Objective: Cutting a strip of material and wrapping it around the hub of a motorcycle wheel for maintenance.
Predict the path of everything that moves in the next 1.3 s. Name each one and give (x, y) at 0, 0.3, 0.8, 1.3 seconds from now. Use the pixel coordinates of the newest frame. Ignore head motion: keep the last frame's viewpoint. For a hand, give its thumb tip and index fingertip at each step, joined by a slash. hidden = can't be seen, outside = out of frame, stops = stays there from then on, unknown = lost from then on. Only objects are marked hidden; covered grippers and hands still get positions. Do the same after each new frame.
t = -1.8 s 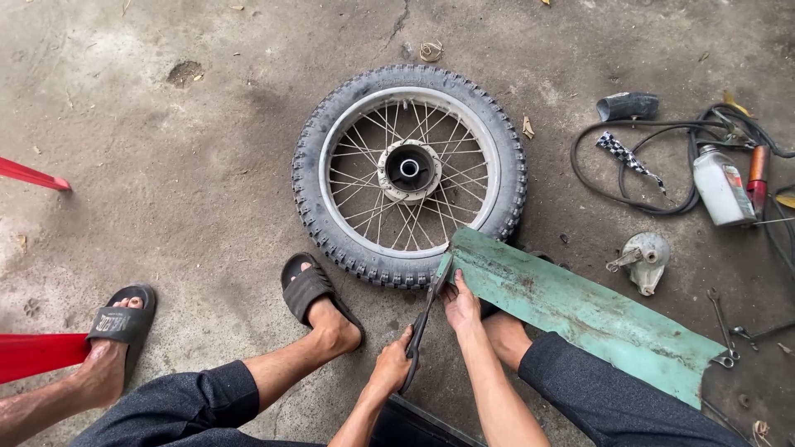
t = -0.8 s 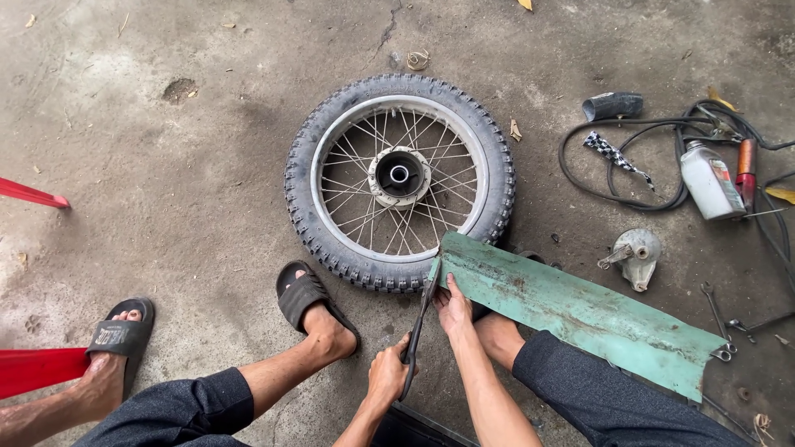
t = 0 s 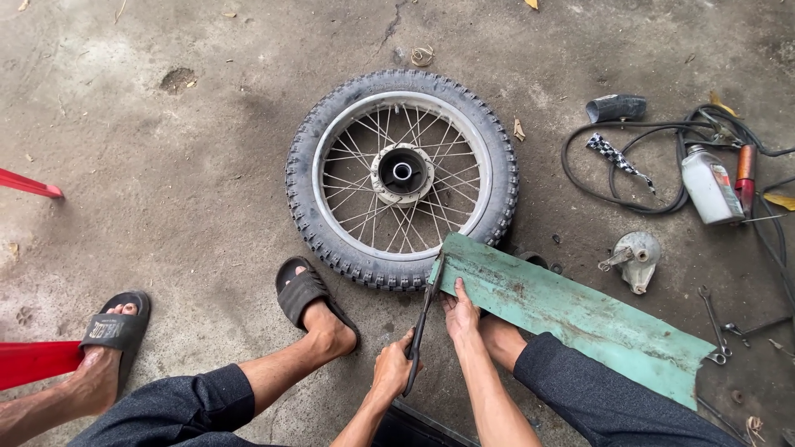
right hand: (454, 280)/(476, 301) (457, 280)/(463, 290) (454, 285)/(477, 303) (455, 284)/(453, 287)

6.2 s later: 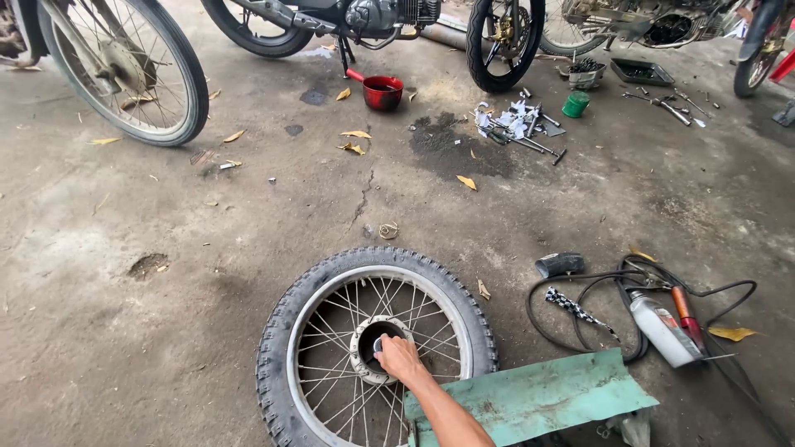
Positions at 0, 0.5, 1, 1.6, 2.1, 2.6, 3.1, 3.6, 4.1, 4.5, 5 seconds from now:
green metal sheet: hidden hidden (529, 416) (542, 411) (574, 446) outside outside outside outside outside outside
small round wheel bearing: (379, 345) (449, 383) outside outside outside stops
right hand: (375, 353)/(386, 348) (436, 384)/(447, 368) outside (488, 439)/(499, 435) outside outside outside (441, 418)/(442, 397) (443, 403)/(441, 391) stops

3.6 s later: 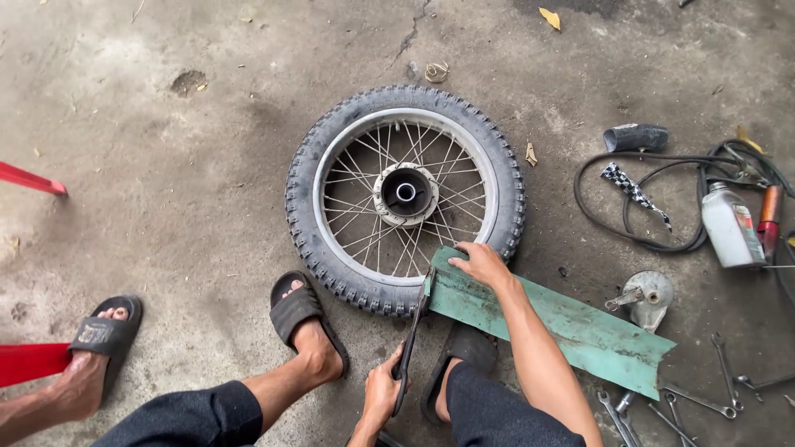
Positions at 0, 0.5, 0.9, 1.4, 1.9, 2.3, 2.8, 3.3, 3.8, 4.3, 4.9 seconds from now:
green metal sheet: (549, 323) (552, 323) (551, 322) (559, 326) (552, 314) (547, 312) (545, 317) (544, 324) (566, 312) (668, 322) (520, 212)
black tin snips: (411, 338) (413, 324) (410, 323) (409, 323) (414, 318) (416, 317) (419, 311) (413, 307) (403, 335) (398, 327) (392, 353)
left hand: (402, 382)/(402, 345) (406, 367)/(402, 326) (399, 365)/(401, 324) (397, 362)/(398, 327) (403, 355)/(401, 315) (405, 351)/(403, 316) (405, 352)/(402, 313) (410, 346)/(403, 314) (401, 383)/(391, 339) (401, 385)/(390, 337) (391, 408)/(380, 367)
right hand: (447, 263)/(454, 246) (453, 251)/(454, 243) (450, 252)/(453, 244) (448, 254)/(452, 242) (447, 255)/(451, 245) (446, 257)/(452, 246) (442, 265)/(447, 251) (443, 264)/(446, 254) (500, 229)/(499, 217) (493, 227)/(478, 217) (428, 290)/(421, 279)

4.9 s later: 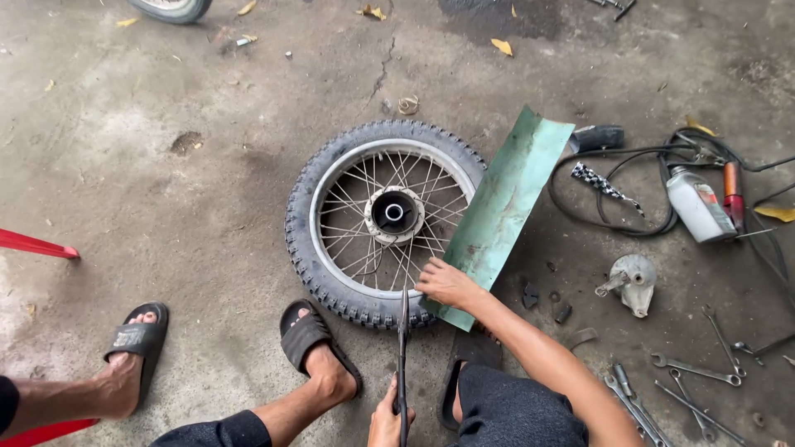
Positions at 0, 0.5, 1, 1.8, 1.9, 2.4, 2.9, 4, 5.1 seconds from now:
green metal sheet: (499, 214) (500, 220) (501, 217) (505, 212) (491, 204) (475, 207) stops
black tin snips: (402, 360) (406, 362) (406, 361) (416, 365) (417, 363) stops
left hand: (408, 411)/(393, 377) (414, 413)/(400, 375) (411, 418)/(397, 376) (409, 417)/(404, 374) (410, 413)/(406, 370) (418, 413)/(409, 370) stops
right hand: (428, 297)/(420, 288) (455, 293)/(460, 296) (460, 286)/(463, 293) (479, 286)/(497, 279) (475, 288)/(493, 279) (467, 289)/(485, 278) (467, 290)/(485, 279) (468, 292)/(474, 280) (467, 292)/(473, 280)

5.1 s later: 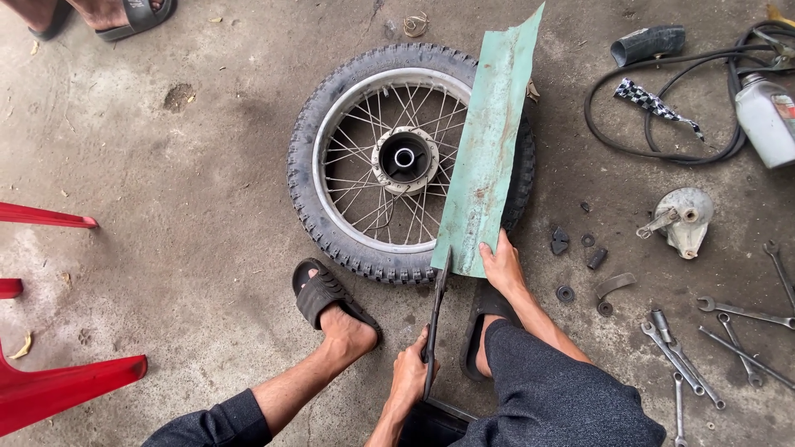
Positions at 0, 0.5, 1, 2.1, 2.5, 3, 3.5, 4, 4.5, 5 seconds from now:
green metal sheet: (488, 149) (482, 155) (484, 159) (478, 169) (475, 170) (477, 171) (473, 168) (465, 173) (462, 178) (458, 184)
black tin snips: (436, 318) (437, 318) (438, 316) (445, 317) (447, 310) (447, 307) (447, 308) (444, 300) (444, 299) (441, 293)
left hand: (432, 365)/(427, 327) (437, 365)/(429, 327) (436, 362)/(429, 326) (440, 355)/(433, 324) (452, 352)/(436, 318) (448, 345)/(437, 313) (449, 348)/(437, 314) (450, 339)/(435, 304) (451, 341)/(437, 305) (447, 330)/(443, 307)
right hand: (482, 242)/(489, 229) (479, 248)/(483, 236) (482, 255)/(486, 240) (478, 271)/(483, 257) (477, 279)/(484, 261) (475, 277)/(484, 262) (474, 279)/(483, 262) (471, 281)/(478, 267) (471, 282)/(478, 270) (468, 289)/(474, 270)

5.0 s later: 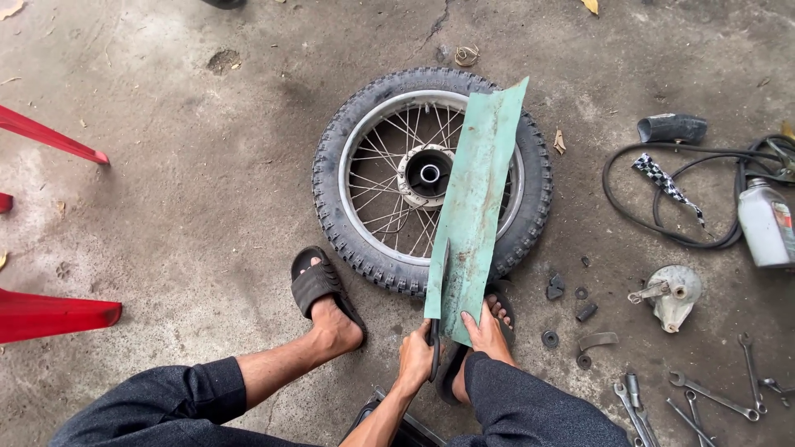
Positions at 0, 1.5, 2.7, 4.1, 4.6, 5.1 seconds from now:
green metal sheet: (476, 211) (463, 216) (456, 193) (455, 204) (459, 207) (460, 210)
black tin snips: (439, 310) (439, 304) (346, 260) (395, 269) (390, 276) (398, 271)
left hand: (437, 347)/(436, 324) (441, 331)/(434, 315) (318, 282)/(336, 268) (373, 307)/(370, 277) (357, 312)/(372, 282) (364, 302)/(381, 280)
right hand: (464, 313)/(472, 296) (461, 315)/(467, 298) (522, 262)/(523, 244) (454, 232)/(453, 232) stops

